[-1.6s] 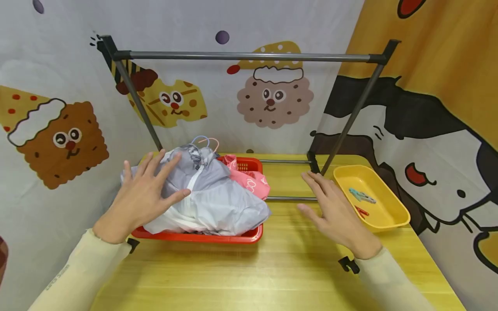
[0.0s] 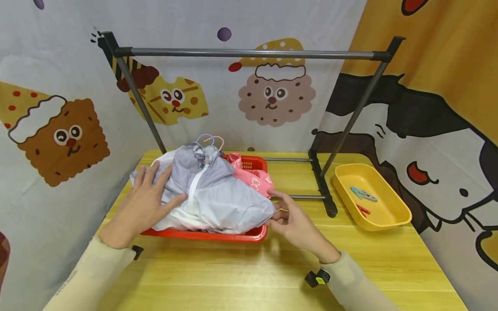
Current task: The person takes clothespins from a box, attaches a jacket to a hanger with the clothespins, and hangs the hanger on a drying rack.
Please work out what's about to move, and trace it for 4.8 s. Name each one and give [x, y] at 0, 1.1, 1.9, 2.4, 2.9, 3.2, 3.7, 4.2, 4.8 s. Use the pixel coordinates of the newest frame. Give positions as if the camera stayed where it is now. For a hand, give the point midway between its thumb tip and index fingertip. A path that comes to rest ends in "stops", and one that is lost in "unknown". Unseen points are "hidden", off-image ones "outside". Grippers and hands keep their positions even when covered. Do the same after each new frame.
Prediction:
lavender and white zip jacket: [206, 194] [222, 195] [221, 193] [221, 192] [222, 191] [223, 190] [223, 189] [224, 187] [225, 185]
pink plastic hanger: [219, 145] [233, 145] [234, 146] [239, 146] [242, 143] [243, 142] [240, 137] [240, 132] [243, 127]
red plastic basket: [207, 214] [223, 215] stops
left hand: [178, 183] [186, 172] [182, 166] [186, 163] [189, 159] [189, 157] [182, 156] [176, 153] [173, 149]
right hand: [268, 209] [287, 208] [282, 201] [281, 199] [284, 196] [285, 195] [285, 192] [282, 187] [285, 184]

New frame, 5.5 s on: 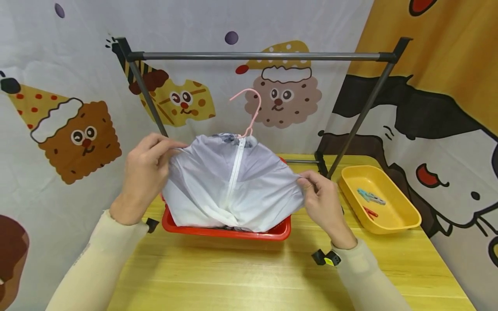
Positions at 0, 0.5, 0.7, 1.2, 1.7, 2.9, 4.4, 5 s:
pink plastic hanger: [252, 124] [251, 122] [251, 122] [257, 118] [260, 117] [256, 117] [250, 118] [247, 122]
right hand: [298, 181] [299, 179] [299, 178] [306, 175] [309, 172] [309, 167] [305, 166] [309, 169]

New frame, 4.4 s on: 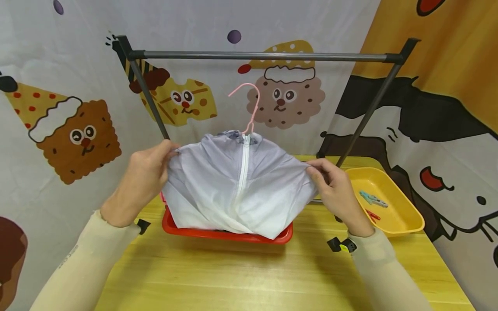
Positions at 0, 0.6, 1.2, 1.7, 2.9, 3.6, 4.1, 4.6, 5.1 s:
pink plastic hanger: [252, 119] [250, 123] [249, 122] [246, 121] [243, 123] stops
right hand: [308, 169] [312, 172] [321, 172] [329, 172] [341, 173] [345, 175] [348, 176] [355, 178] [357, 178]

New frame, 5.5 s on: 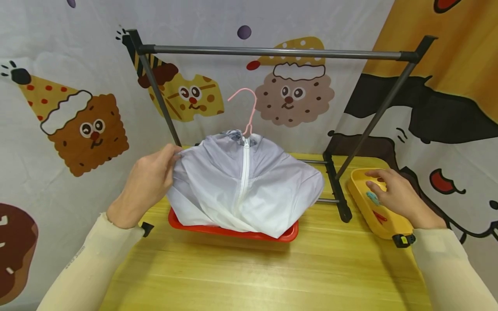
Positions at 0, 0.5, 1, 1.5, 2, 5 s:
right hand: [369, 179] [371, 183] [376, 189] [377, 193] [376, 194] [375, 200]

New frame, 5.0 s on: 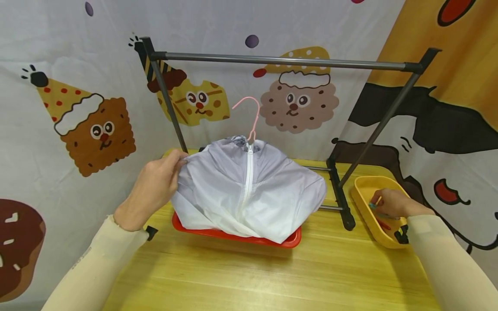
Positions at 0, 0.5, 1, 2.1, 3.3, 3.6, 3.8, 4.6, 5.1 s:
turquoise clothespin: [375, 205] [375, 205] [376, 204] [380, 191] [373, 182] [371, 182] [369, 181] [356, 179] [351, 176]
right hand: [378, 209] [378, 208] [382, 206] [383, 193] [373, 184] [372, 183] [370, 183] [363, 182] [359, 179]

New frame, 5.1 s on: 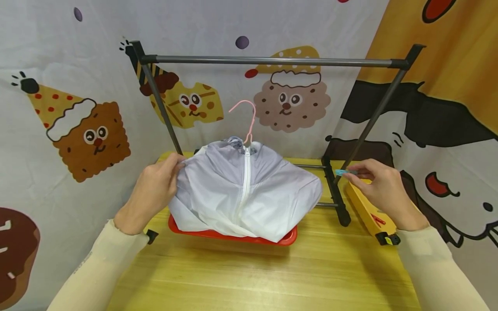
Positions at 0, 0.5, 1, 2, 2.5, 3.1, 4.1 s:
turquoise clothespin: [344, 173] [339, 170] [329, 166] [312, 161] [302, 162] [293, 162] [275, 157]
right hand: [352, 176] [344, 173] [338, 168] [318, 161] [308, 162] [297, 161] [278, 159]

